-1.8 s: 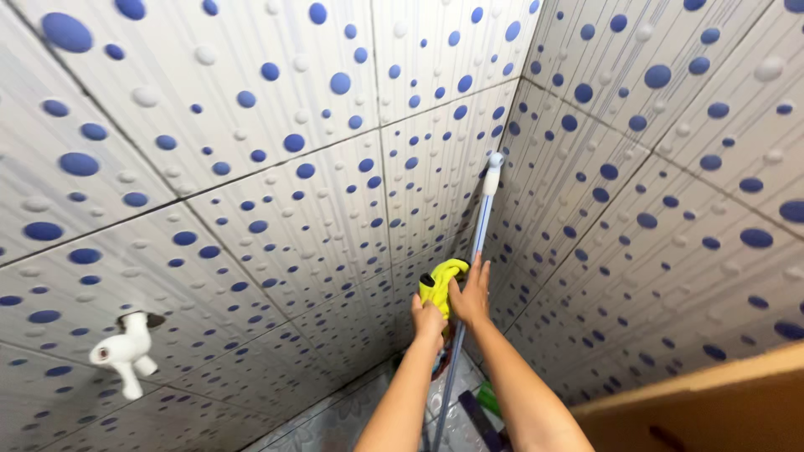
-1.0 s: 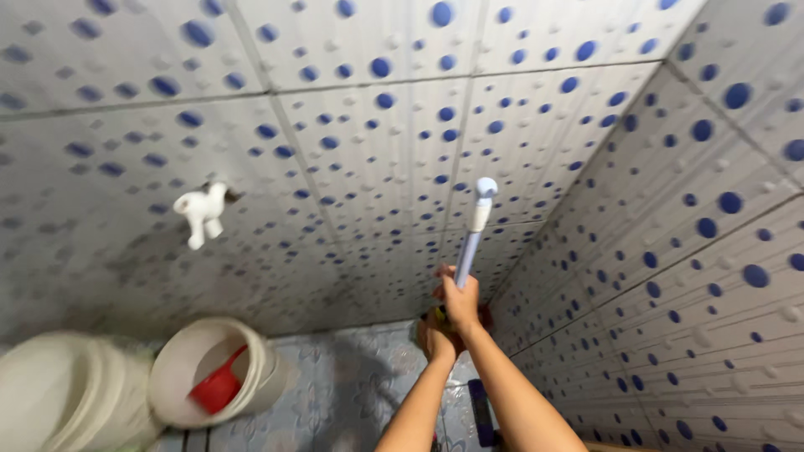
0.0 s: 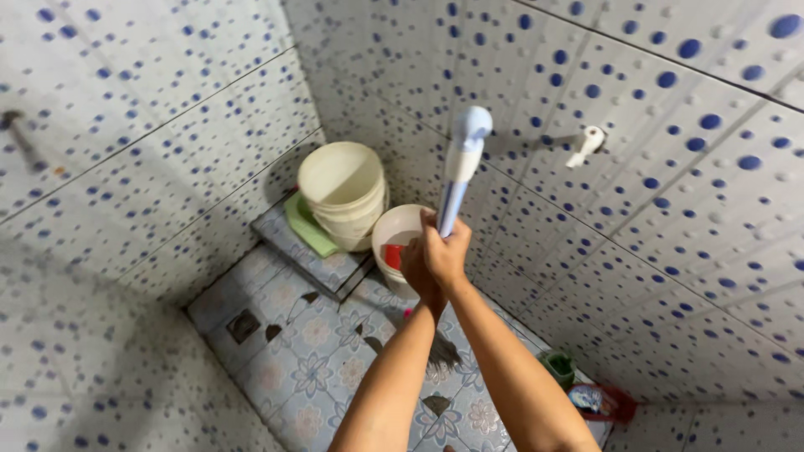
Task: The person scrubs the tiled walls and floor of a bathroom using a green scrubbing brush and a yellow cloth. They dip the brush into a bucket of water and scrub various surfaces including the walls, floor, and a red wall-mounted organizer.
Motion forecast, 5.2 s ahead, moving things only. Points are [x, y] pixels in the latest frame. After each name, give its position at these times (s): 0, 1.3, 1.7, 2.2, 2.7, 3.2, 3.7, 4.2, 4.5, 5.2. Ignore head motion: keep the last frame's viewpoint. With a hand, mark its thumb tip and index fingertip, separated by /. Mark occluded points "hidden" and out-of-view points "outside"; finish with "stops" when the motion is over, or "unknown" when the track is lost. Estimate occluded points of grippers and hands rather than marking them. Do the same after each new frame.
blue-handled broom with pink head: [445, 232] [348, 278] [272, 248] [232, 211] [278, 244] [239, 240] [244, 237] [185, 257] [180, 243] [154, 235]
yellow cloth with black trim: hidden [319, 321] [262, 307] [225, 256] [273, 238] [247, 294] [245, 237] [190, 269] [181, 269] [160, 267]
left hand: [441, 247]/[436, 248] [350, 285]/[342, 287] [286, 256]/[280, 260] [248, 219]/[243, 225] [283, 238]/[279, 245] [249, 254]/[243, 255] [256, 225]/[253, 233] [203, 255]/[197, 265] [190, 239]/[195, 245] [155, 228]/[159, 240]
right hand: [427, 215]/[429, 230] [325, 263]/[331, 275] [232, 238]/[241, 252] [179, 198]/[197, 213] [263, 229]/[265, 233] [203, 225]/[210, 232] [222, 215]/[223, 220] [141, 239]/[151, 244] [131, 233]/[153, 241] [126, 213]/[139, 226]

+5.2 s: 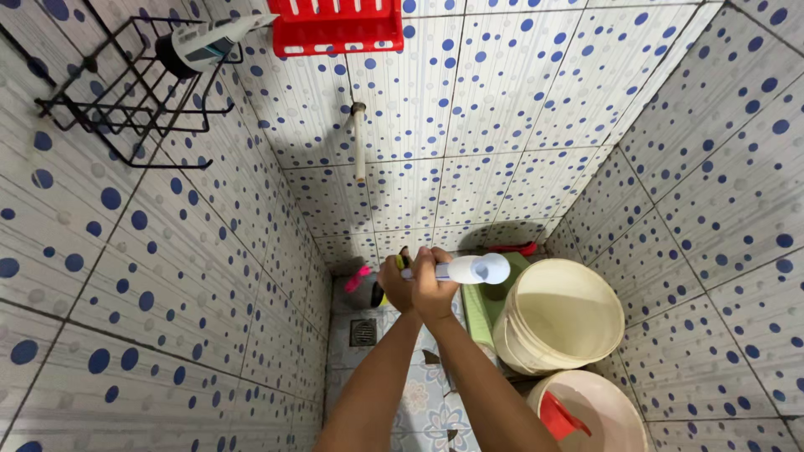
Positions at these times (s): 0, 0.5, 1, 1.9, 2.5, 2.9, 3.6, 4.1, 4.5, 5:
blue-handled broom with pink head: [415, 272] [441, 272] [443, 300] [517, 356] [500, 374] [523, 411] outside outside outside outside
yellow cloth with black trim: [387, 289] [423, 261] [404, 310] [468, 362] [453, 388] [480, 401] outside outside outside outside
left hand: [412, 255]/[406, 266] [448, 255]/[437, 262] [451, 282]/[437, 279] [512, 325]/[502, 330] [493, 342]/[483, 354] [524, 385]/[515, 384] outside outside outside outside
right hand: [423, 251]/[421, 269] [450, 260]/[442, 266] [464, 282]/[458, 296] [560, 335]/[563, 352] [549, 353]/[544, 369] [571, 406]/[570, 435] outside outside outside outside

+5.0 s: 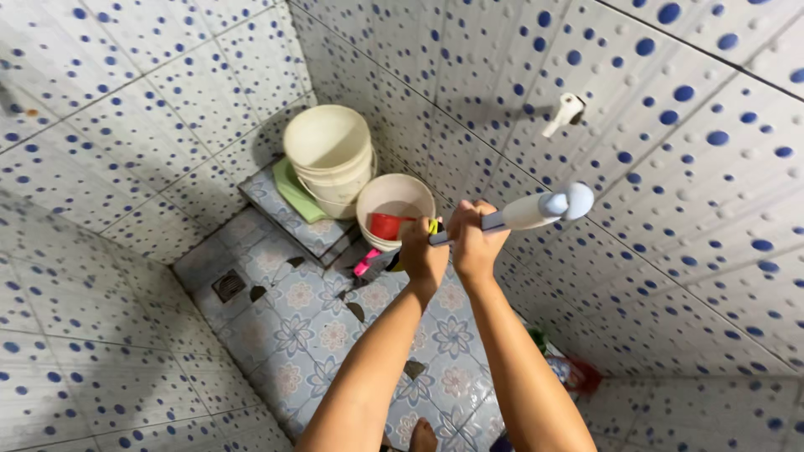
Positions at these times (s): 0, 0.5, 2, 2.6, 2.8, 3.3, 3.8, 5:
blue-handled broom with pink head: [440, 237] [526, 252] [619, 398] [512, 355] [436, 331] [403, 333] [447, 359] [537, 365]
yellow cloth with black trim: [408, 251] [485, 256] [553, 363] [452, 334] [381, 321] [346, 330] [401, 342] [472, 347]
left hand: [441, 221]/[432, 227] [527, 236]/[516, 240] [614, 389]/[618, 379] [504, 337]/[506, 328] [431, 313]/[429, 308] [402, 309]/[396, 305] [450, 333]/[448, 330] [529, 344]/[528, 337]
right hand: [465, 207]/[467, 231] [575, 227]/[569, 255] [741, 430]/[716, 447] [583, 363]/[571, 386] [487, 327]/[480, 349] [453, 327]/[448, 354] [493, 367]/[490, 396] [605, 360]/[587, 394]

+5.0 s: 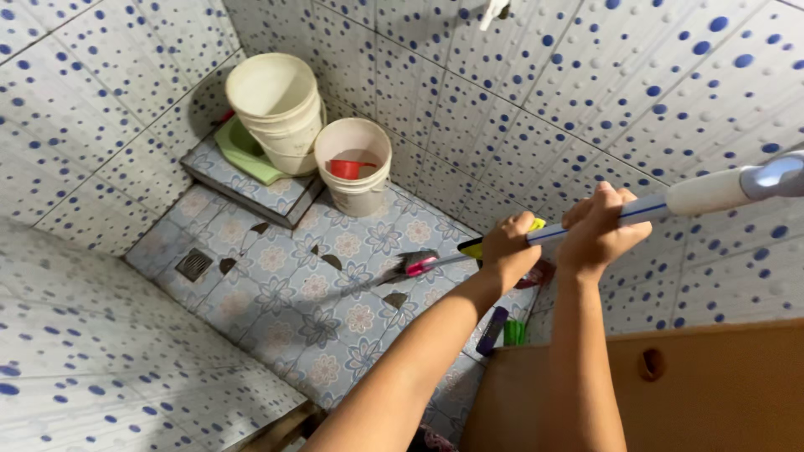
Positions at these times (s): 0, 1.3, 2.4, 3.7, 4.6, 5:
blue-handled broom with pink head: [546, 234] [307, 189] [172, 114] [134, 116] [299, 97] [393, 90]
yellow cloth with black trim: [482, 249] [299, 219] [182, 170] [164, 178] [313, 172] [386, 172]
left hand: [532, 232]/[530, 228] [346, 200]/[340, 189] [221, 140]/[209, 134] [204, 148]/[192, 144] [334, 138]/[331, 136] [412, 137]/[409, 137]
right hand: [608, 188]/[597, 220] [373, 144]/[375, 171] [199, 68]/[210, 80] [164, 96]/[175, 108] [325, 77]/[328, 96] [419, 71]/[419, 92]

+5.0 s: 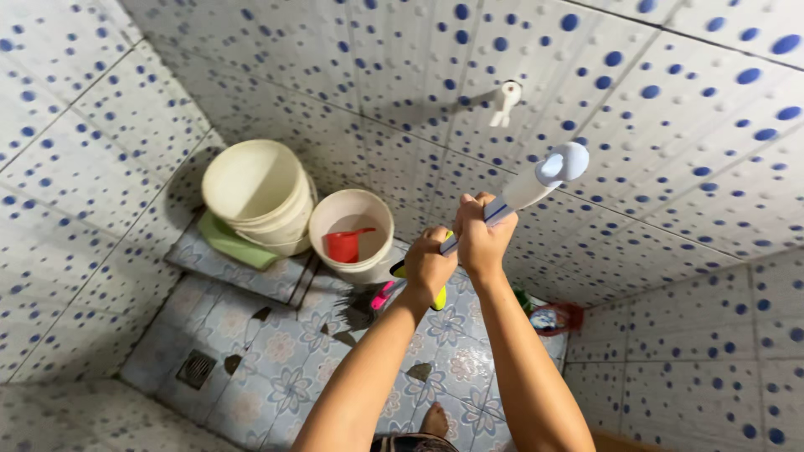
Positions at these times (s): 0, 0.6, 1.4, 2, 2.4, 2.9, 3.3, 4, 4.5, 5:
blue-handled broom with pink head: [450, 244] [576, 240] [659, 251] [678, 245] stops
yellow cloth with black trim: [430, 286] [499, 261] [593, 264] [560, 260] [549, 268] [542, 288] [534, 319] [523, 345] [515, 346] [530, 346]
green scrubbing brush: [570, 339] [570, 339] [570, 339] [570, 339] [570, 339] [570, 339] [570, 339] [570, 339] [570, 339] [580, 322]
left hand: [452, 239]/[447, 238] [551, 247]/[541, 235] [615, 275]/[617, 242] [593, 274]/[600, 243] [588, 295]/[599, 268] [580, 317]/[582, 293] [567, 347]/[568, 329] [546, 367]/[550, 355] [536, 366]/[544, 359] [541, 360]/[544, 357]
right hand: [469, 199]/[476, 227] [610, 195]/[605, 208] [687, 224]/[743, 225] [623, 261]/[666, 252] [609, 294]/[638, 281] [584, 315]/[610, 305] [570, 345]/[589, 339] [547, 364]/[560, 359] [539, 366]/[548, 368] [546, 360]/[553, 361]

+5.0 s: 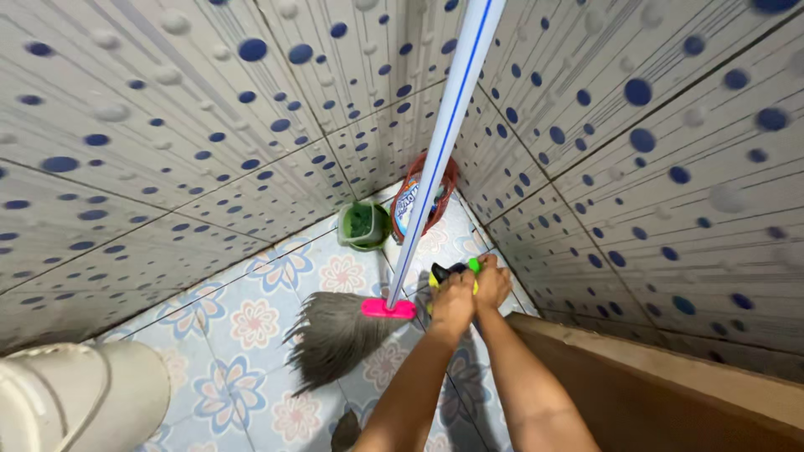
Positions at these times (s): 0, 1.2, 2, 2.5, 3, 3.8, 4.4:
yellow cloth with black trim: [442, 277] [235, 306] hidden hidden hidden hidden hidden
green scrubbing brush: [476, 265] [259, 172] hidden hidden hidden hidden hidden
left hand: [467, 288]/[469, 278] [295, 343]/[251, 270] unknown
right hand: [475, 268]/[483, 261] [274, 262]/[345, 255] unknown

